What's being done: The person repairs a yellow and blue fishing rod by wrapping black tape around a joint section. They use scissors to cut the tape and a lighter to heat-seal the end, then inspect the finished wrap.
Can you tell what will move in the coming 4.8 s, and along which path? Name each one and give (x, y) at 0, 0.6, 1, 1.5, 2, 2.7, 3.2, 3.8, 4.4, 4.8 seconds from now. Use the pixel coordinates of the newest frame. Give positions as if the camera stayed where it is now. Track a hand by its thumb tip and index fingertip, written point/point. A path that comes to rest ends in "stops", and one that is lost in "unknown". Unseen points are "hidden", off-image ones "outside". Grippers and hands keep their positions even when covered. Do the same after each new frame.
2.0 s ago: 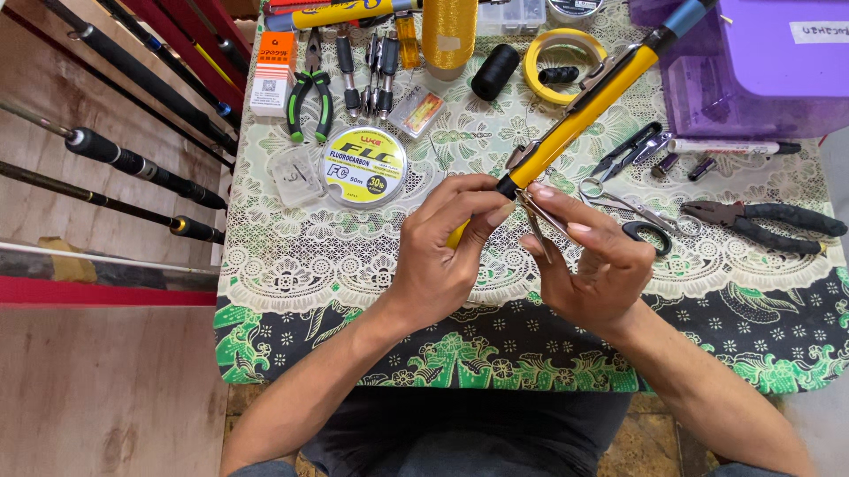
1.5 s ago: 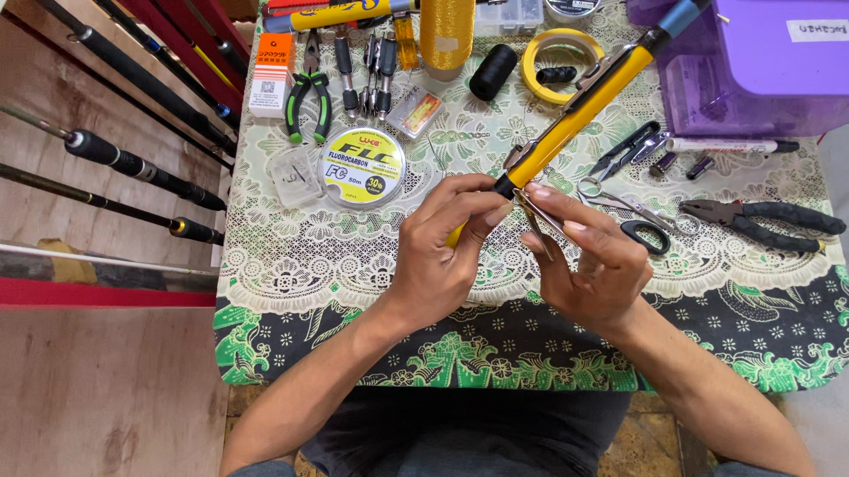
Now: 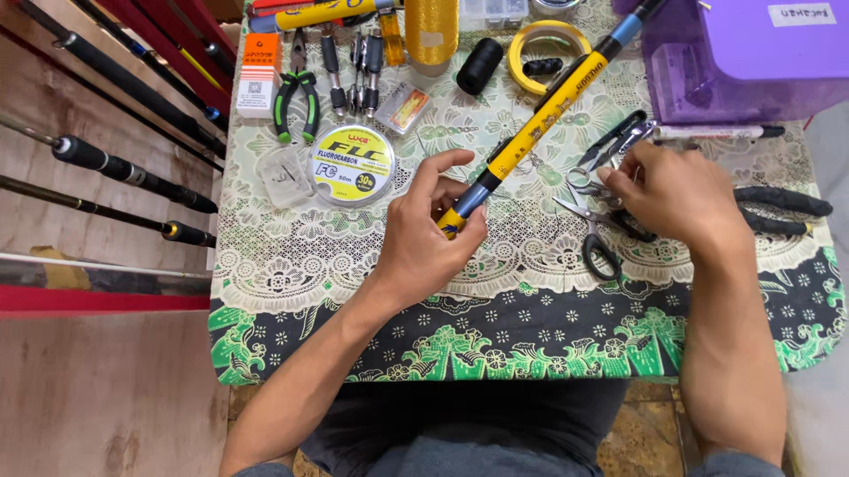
yellow and blue fishing rod: (550, 113) (600, 153) (617, 182) (660, 187) (647, 204) (680, 218) (690, 224) (661, 207) (681, 219) (674, 225)
small metal thread snips: (613, 183) hidden hidden hidden hidden hidden hidden (659, 220) stops
left hand: (482, 213)/(472, 160) (518, 245)/(510, 184) (529, 285)/(510, 293) (517, 314)/(540, 351) (516, 319)/(532, 364) (538, 337)/(534, 300) (523, 344)/(556, 338) (524, 333)/(539, 307) (529, 335)/(534, 301) (530, 326)/(525, 300)
right hand: (605, 170)/(631, 186) (672, 113)/(648, 94) (684, 108)/(688, 95) (584, 316)/(540, 267) (560, 323)/(520, 285) (564, 309)/(537, 269) (573, 332)/(533, 291) (562, 310)/(527, 271) (560, 316)/(527, 283) (556, 311)/(524, 275)

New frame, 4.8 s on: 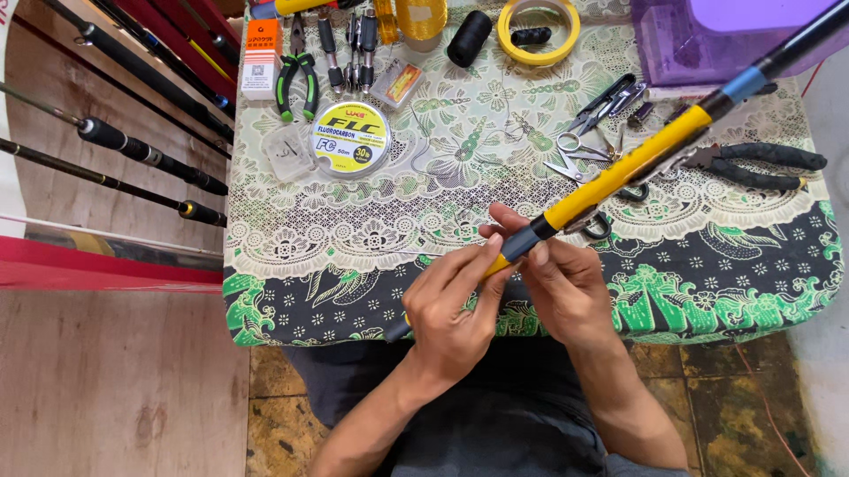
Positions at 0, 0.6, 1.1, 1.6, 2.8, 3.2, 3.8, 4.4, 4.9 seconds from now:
yellow and blue fishing rod: (637, 159) (628, 158) (609, 183) (632, 185) (804, 206) (786, 167) (512, 297) (439, 338) (415, 267)
left hand: (507, 262)/(500, 236) (498, 266)/(492, 241) (479, 298)/(474, 264) (517, 316)/(521, 305) unknown
right hand: (535, 253)/(505, 222) (526, 253)/(498, 220) (559, 245)/(539, 202) (560, 268)/(551, 210) (748, 231)/(763, 197) (765, 234)/(773, 263) (659, 312)/(676, 285) (503, 288)/(529, 266) (487, 217)/(473, 189)

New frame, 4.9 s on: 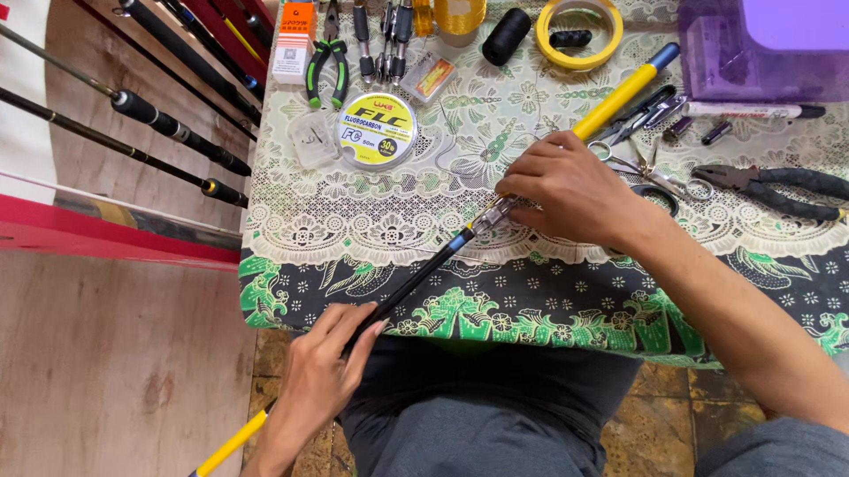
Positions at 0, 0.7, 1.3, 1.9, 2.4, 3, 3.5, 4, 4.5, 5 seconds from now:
yellow and blue fishing rod: (431, 265) (437, 236) stops
small black thread spool: (570, 38) (570, 38) (570, 38) (570, 38) (570, 38) (570, 38) (581, 92) (585, 85) (583, 24) (565, 34)
left hand: (377, 330)/(376, 305) (388, 287)/(381, 270) (405, 286)/(390, 260) (454, 267)/(467, 260) (492, 242)/(527, 253) (511, 244)/(525, 246) (499, 272)/(513, 276) (477, 331)/(484, 330) (475, 327)/(481, 325) (508, 348)/(517, 342)
right hand: (508, 220)/(497, 191) (517, 142)/(525, 131) (499, 183)/(498, 176) (512, 248)/(513, 247) (496, 311)/(500, 307) (480, 329)/(484, 317) (594, 91)/(587, 77) (561, 107)/(587, 76) (596, 55)/(559, 11) (589, 56)/(579, 48)

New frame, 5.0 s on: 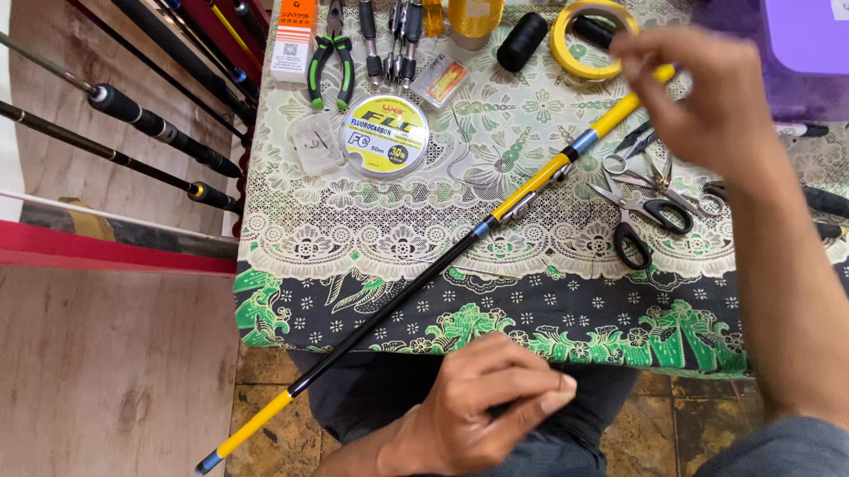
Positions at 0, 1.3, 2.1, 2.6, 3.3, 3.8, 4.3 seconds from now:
yellow and blue fishing rod: (454, 252) (454, 252) (465, 248) (447, 248) (373, 318) (399, 331) (463, 286)
left hand: (562, 393)/(569, 386) (486, 387)/(493, 381) (481, 256)/(464, 227) (447, 263)/(439, 245) (343, 381)/(340, 351) (369, 410)/(370, 392) (448, 360)/(447, 329)
right hand: (625, 72)/(616, 64) (563, 402)/(559, 395) (758, 325)/(745, 314) outside/(848, 335) outside (681, 264)/(671, 265) (648, 242)/(641, 242)

